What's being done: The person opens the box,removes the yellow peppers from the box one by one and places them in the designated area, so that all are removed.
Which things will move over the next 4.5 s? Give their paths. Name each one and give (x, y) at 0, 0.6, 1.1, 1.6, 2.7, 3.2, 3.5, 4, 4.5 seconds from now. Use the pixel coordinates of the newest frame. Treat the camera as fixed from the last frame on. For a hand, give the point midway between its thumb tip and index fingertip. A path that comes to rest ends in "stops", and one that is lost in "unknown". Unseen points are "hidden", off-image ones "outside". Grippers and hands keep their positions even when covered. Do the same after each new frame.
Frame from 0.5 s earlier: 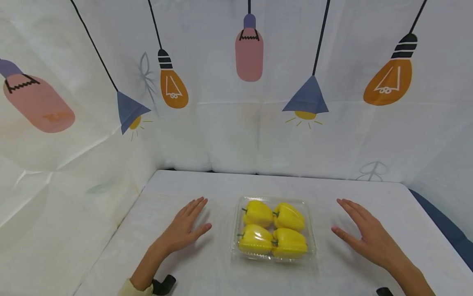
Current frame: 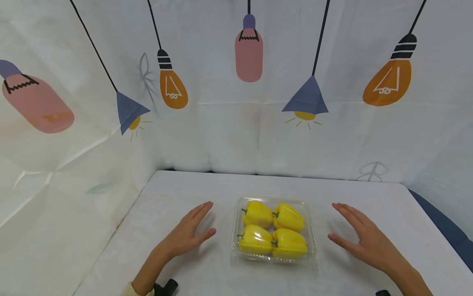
left hand: (213, 220) (219, 224) (223, 229) (226, 235) (231, 245) stops
right hand: (334, 222) (330, 228) (325, 231) (321, 235) (317, 245) stops

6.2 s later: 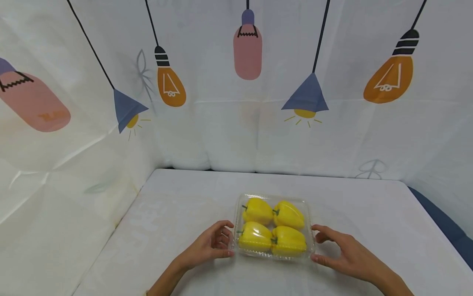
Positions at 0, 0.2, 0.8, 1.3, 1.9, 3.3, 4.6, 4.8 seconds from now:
right hand: (313, 245) (314, 245) (314, 245) (315, 246) (314, 246) (315, 245) (321, 263) (320, 265)

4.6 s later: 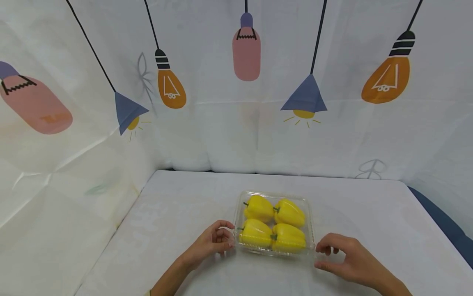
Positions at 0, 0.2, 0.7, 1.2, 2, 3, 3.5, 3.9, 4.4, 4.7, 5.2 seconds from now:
right hand: (320, 262) (320, 264) (320, 264) (320, 264) (320, 262) (319, 258) (319, 256) (323, 252) (326, 246) (329, 236) (329, 214)

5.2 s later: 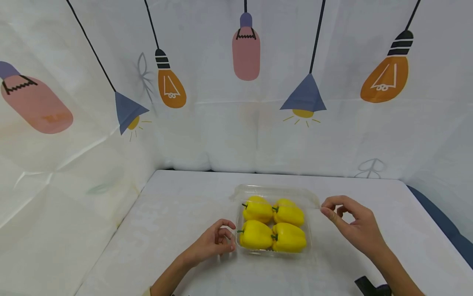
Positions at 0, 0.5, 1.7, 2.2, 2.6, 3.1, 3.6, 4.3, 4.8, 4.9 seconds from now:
right hand: (328, 213) (325, 196) (320, 186) (316, 184) (310, 188) (306, 188) stops

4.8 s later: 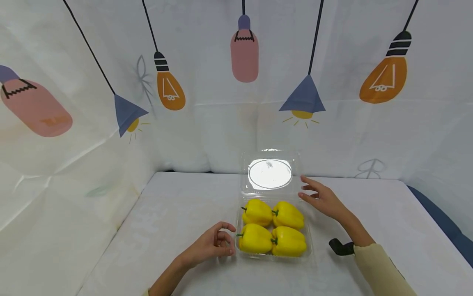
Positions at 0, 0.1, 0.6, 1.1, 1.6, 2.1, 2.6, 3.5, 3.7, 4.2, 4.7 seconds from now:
right hand: (303, 188) (302, 189) (303, 190) (303, 193) (305, 192) (309, 194) (309, 195) (310, 205) (310, 207) (313, 213) (313, 221)

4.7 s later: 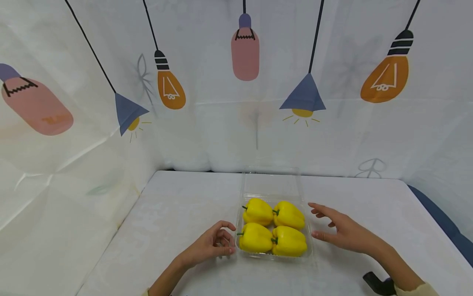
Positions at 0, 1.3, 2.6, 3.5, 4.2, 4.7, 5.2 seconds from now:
left hand: (235, 242) (235, 241) (233, 241) (243, 239) (251, 242) stops
right hand: (313, 221) (313, 235) stops

